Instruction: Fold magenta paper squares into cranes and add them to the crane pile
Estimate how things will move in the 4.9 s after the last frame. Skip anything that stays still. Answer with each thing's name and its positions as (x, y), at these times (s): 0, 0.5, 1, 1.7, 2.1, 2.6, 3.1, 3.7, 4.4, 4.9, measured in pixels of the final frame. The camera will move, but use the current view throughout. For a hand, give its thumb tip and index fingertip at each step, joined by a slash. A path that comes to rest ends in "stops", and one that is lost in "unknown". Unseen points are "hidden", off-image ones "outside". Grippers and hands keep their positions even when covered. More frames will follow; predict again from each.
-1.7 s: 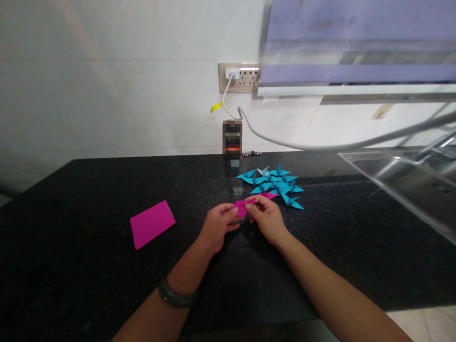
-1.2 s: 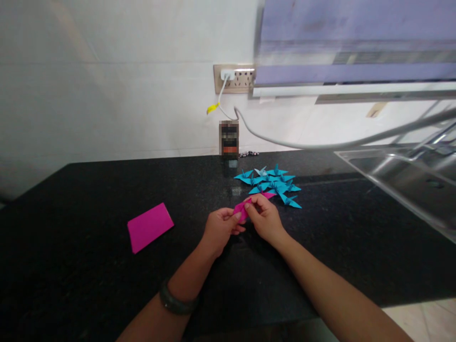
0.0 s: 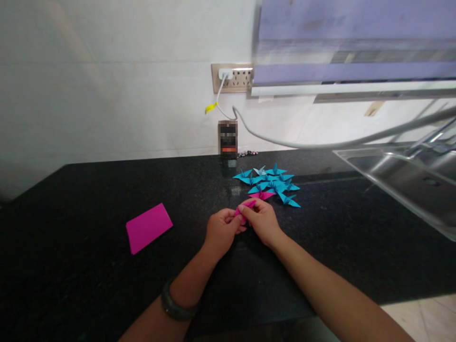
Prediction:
left hand: (245, 215)/(243, 218) (245, 214)/(244, 218) (245, 215)/(244, 218) (243, 213)/(241, 217) (243, 214)/(242, 218) (244, 215)/(242, 218) (243, 214)/(243, 217) (243, 215)/(241, 217) (239, 210)/(239, 209) (239, 212)/(240, 211)
right hand: (240, 206)/(242, 209) (241, 206)/(242, 209) (241, 203)/(242, 210) (242, 206)/(240, 203) (242, 207)/(240, 205) (242, 205)/(240, 206) (244, 204)/(241, 206) (248, 199)/(251, 208) (240, 211)/(242, 214) (242, 206)/(245, 210)

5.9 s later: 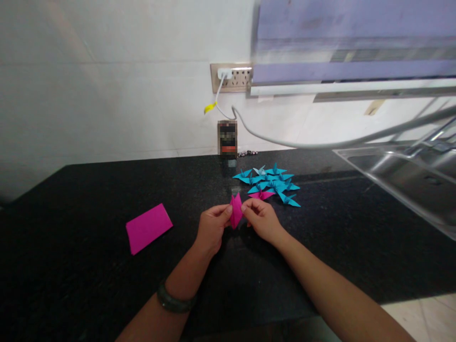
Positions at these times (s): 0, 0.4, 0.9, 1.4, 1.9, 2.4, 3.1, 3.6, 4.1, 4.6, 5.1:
partly folded magenta paper crane: (236, 210) (238, 209) (236, 211) (237, 216) (237, 219) (239, 219) (233, 216) (232, 217) (233, 215) (233, 218) (235, 214)
left hand: (235, 207)/(236, 207) (238, 213)/(237, 212) (234, 207)/(238, 204) (235, 210)/(238, 212) (238, 211)/(241, 213) (236, 210)/(240, 213) (231, 205)/(232, 212) (227, 205)/(227, 212) (229, 208)/(229, 214) (230, 208)/(229, 215) (236, 209)/(232, 222)
right hand: (241, 208)/(242, 212) (244, 206)/(245, 206) (242, 210)/(242, 215) (241, 213)/(243, 217) (240, 211)/(242, 217) (240, 211)/(242, 217) (239, 210)/(240, 215) (237, 211)/(239, 220) (233, 215)/(233, 219) (236, 213)/(234, 223) (238, 209)/(237, 217)

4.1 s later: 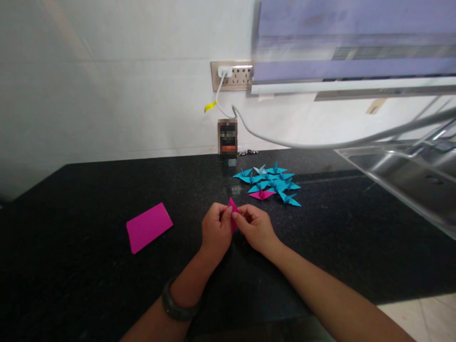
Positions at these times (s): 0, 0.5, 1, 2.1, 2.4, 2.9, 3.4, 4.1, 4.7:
partly folded magenta paper crane: (233, 215) (234, 218) (236, 213) (228, 215) (225, 212) (233, 210) (233, 209) (232, 206) (235, 205)
left hand: (229, 207)/(230, 214) (230, 208)/(230, 215) (236, 208)/(233, 222) (226, 203)/(224, 213) (223, 198)/(221, 207) (234, 204)/(234, 212) (232, 203)/(232, 214) (231, 203)/(232, 213) (234, 207)/(235, 215)
right hand: (233, 214)/(233, 219) (236, 213)/(235, 222) (239, 209)/(238, 217) (232, 221)/(237, 229) (235, 221)/(239, 227) (237, 210)/(239, 215) (234, 216)/(237, 218) (235, 216)/(238, 216) (238, 213)/(241, 219)

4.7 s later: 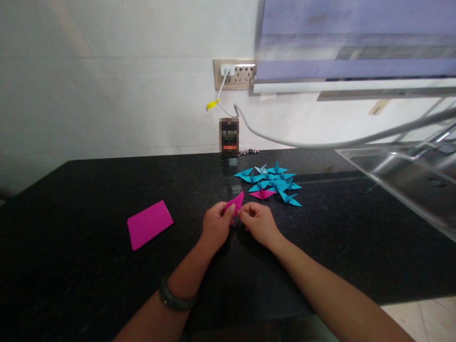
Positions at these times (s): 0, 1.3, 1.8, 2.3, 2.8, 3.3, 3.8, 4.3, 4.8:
partly folded magenta paper crane: (236, 203) (236, 203) (234, 203) (236, 204) (236, 203) (239, 205) (243, 215) (236, 209) (231, 206)
left hand: (234, 205)/(235, 213) (237, 208)/(240, 211) (241, 209)/(239, 209) (239, 210)/(240, 213) (242, 212)/(241, 213) (244, 214)/(241, 216) (244, 215)/(245, 217) (237, 206)/(236, 206) (235, 205)/(234, 204)
right hand: (238, 211)/(242, 217) (236, 209)/(242, 211) (237, 208)/(240, 210) (237, 209)/(243, 211) (238, 208)/(242, 211) (239, 208)/(248, 214) (245, 214)/(247, 214) (237, 219)/(237, 214) (235, 214)/(234, 213)

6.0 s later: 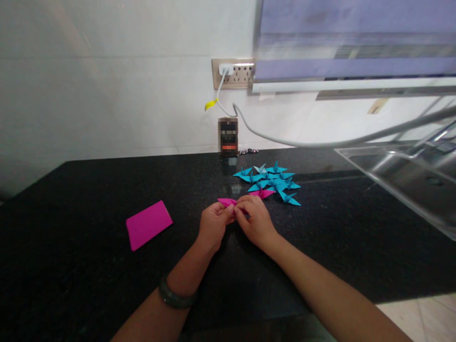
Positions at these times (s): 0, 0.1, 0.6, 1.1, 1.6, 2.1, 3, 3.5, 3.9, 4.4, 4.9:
right hand: (238, 209)/(234, 212) (237, 209)/(235, 213) (235, 210)/(233, 209) (236, 211)/(237, 213) (234, 213)/(239, 220) (240, 205)/(243, 213) (236, 209)/(232, 211) (239, 209)/(235, 215) (245, 201)/(241, 199) (234, 211)/(234, 212) (235, 209)/(237, 213)

